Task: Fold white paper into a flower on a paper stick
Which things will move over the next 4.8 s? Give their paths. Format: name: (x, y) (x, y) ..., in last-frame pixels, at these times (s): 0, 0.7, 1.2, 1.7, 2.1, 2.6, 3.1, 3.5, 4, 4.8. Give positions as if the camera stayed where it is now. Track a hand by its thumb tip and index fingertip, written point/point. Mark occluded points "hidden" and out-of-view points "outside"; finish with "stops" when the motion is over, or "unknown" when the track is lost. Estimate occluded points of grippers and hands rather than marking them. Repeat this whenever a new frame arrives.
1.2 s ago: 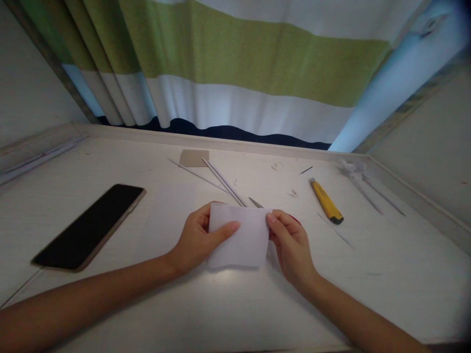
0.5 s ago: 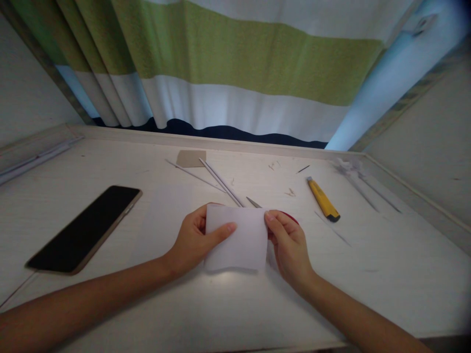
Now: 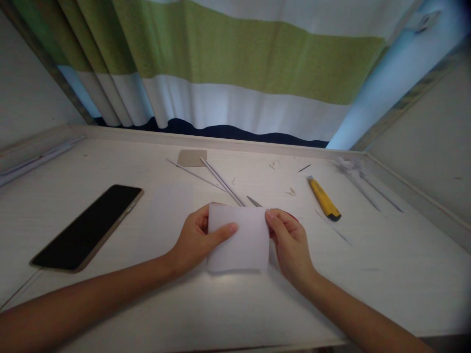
small folded white paper: (238, 238) (249, 234) (254, 230) (253, 227) (250, 226) (254, 221) (256, 217) (259, 215) (260, 211) (235, 192)
left hand: (237, 227)/(230, 222) (229, 200)/(228, 222) (232, 202)/(232, 220) (232, 206)/(232, 219) (234, 213)/(235, 228) (236, 219)/(235, 232) (239, 221)/(229, 237) (240, 231)/(226, 244) (238, 224)/(219, 245) (220, 188)/(223, 189)
right hand: (267, 214)/(263, 226) (271, 207)/(264, 214) (275, 205)/(268, 208) (275, 205)/(268, 208) (273, 206)/(266, 206) (278, 202)/(270, 204) (280, 200)/(273, 202) (282, 198)/(275, 198) (285, 195)/(278, 197) (268, 169)/(262, 158)

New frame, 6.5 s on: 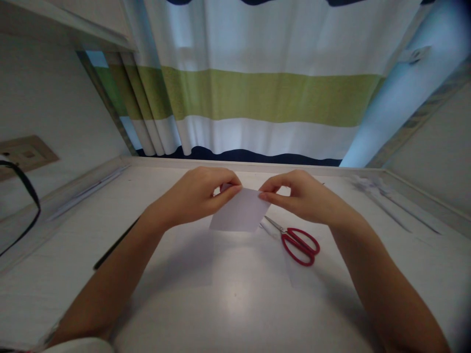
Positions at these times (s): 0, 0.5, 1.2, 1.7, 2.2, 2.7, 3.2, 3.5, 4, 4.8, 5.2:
small folded white paper: (240, 210) (248, 226) (272, 218) (253, 223) (242, 220) (239, 202) (251, 213) (256, 214) (272, 205) (251, 188) (257, 173)
left hand: (239, 191)/(240, 194) (247, 207)/(247, 208) (219, 185)/(218, 185) (256, 201)/(256, 202) (247, 194)/(247, 196) (233, 177)/(233, 178) (244, 194)/(247, 194) (243, 195)/(246, 195) (234, 185)/(235, 185) (239, 173)/(240, 175) (234, 170)/(233, 155)
right hand: (261, 197)/(257, 203) (256, 205)/(251, 210) (286, 194)/(278, 198) (267, 199)/(261, 202) (268, 200)/(263, 205) (279, 180)/(273, 177) (257, 194)/(254, 198) (262, 194)/(254, 197) (283, 185)/(273, 184) (269, 187)/(264, 178) (277, 180)/(282, 185)

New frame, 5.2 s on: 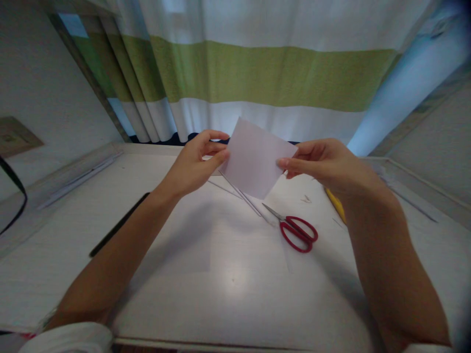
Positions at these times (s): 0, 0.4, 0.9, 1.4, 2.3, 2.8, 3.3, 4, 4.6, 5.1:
small folded white paper: (256, 158) (254, 205) (256, 212) (248, 211) (246, 194) (251, 198) (252, 202) (240, 181) (251, 191) (249, 196)
left hand: (231, 154)/(230, 139) (247, 162)/(250, 163) (239, 200)/(254, 194) (246, 186)/(245, 191) (243, 180)/(244, 165) (251, 183)/(253, 176) (249, 182)/(248, 181) (229, 157)/(227, 159) (249, 173)/(247, 176) (250, 174)/(250, 174)
right hand: (278, 165)/(283, 171) (265, 200)/(280, 200) (287, 172)/(288, 175) (274, 168)/(278, 160) (248, 192)/(246, 179) (250, 194)/(247, 188) (253, 184)/(255, 190) (274, 176)/(278, 180) (263, 175)/(256, 181) (261, 177)/(255, 181)

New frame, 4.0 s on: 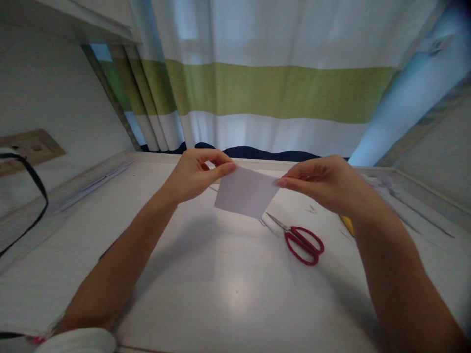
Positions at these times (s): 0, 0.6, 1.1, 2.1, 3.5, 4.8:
small folded white paper: (247, 190) (258, 200) (256, 205) (241, 187) (265, 210) (270, 198)
left hand: (236, 167)/(234, 169) (256, 183)/(254, 185) (257, 183)/(257, 183) (239, 166)/(238, 166) (257, 190)/(258, 188) (253, 193)/(249, 195)
right hand: (279, 185)/(284, 190) (269, 185)/(262, 190) (267, 187)/(261, 190) (276, 179)/(272, 182) (268, 191)/(265, 192) (283, 188)/(271, 188)

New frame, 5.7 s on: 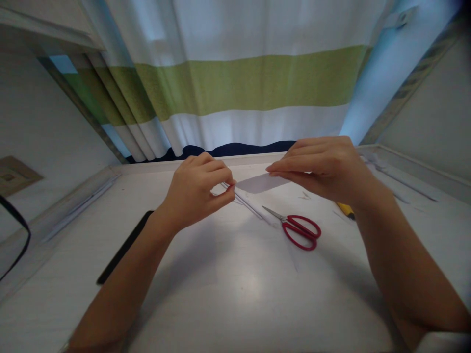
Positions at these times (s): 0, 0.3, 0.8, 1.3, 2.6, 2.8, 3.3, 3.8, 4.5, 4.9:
small folded white paper: (261, 182) (284, 161) (248, 190) (245, 192) (240, 179) (239, 179) (231, 183) (234, 182) (239, 180) (240, 181)
left hand: (230, 186)/(228, 188) (217, 174)/(215, 173) (238, 181)/(236, 178) (243, 186)/(239, 183) (231, 178)/(234, 176) (224, 174)/(227, 171) (221, 168)/(221, 166) (223, 169)/(225, 166) (220, 166)/(221, 167) (222, 168)/(220, 168)
right hand: (281, 172)/(272, 175) (312, 147)/(306, 144) (265, 174)/(253, 173) (262, 183)/(252, 181) (272, 172)/(265, 172) (278, 167)/(272, 166) (281, 165)/(273, 164) (271, 174)/(267, 172) (270, 179)/(262, 177) (273, 180)/(270, 180)

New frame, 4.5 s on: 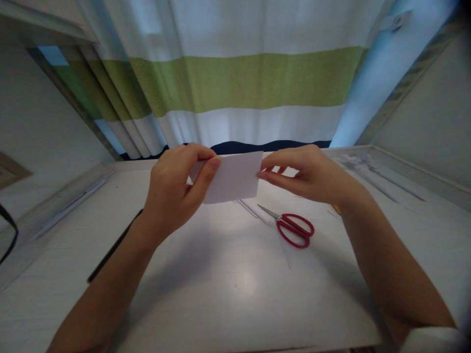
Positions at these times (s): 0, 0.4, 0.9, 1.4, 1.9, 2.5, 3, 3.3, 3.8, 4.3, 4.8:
small folded white paper: (233, 177) (234, 179) (237, 179) (240, 183) (242, 203) (248, 205) (249, 204) (250, 193) (240, 203) (239, 229) (242, 234)
left hand: (214, 164)/(214, 164) (216, 166)/(214, 166) (218, 168)/(220, 163) (226, 173)/(227, 161) (241, 178)/(242, 171) (244, 182)/(245, 181) (242, 182)/(244, 182) (238, 188)/(244, 178) (231, 193)/(240, 195) (238, 204)/(234, 216) (241, 212)/(235, 227)
right hand: (264, 177)/(257, 176) (267, 178)/(264, 178) (269, 178)/(268, 179) (266, 181)/(266, 183) (250, 191)/(250, 192) (250, 190)/(250, 192) (251, 186)/(253, 190) (255, 186)/(254, 188) (263, 190)/(264, 194) (253, 207)/(256, 205) (250, 217)/(248, 216)

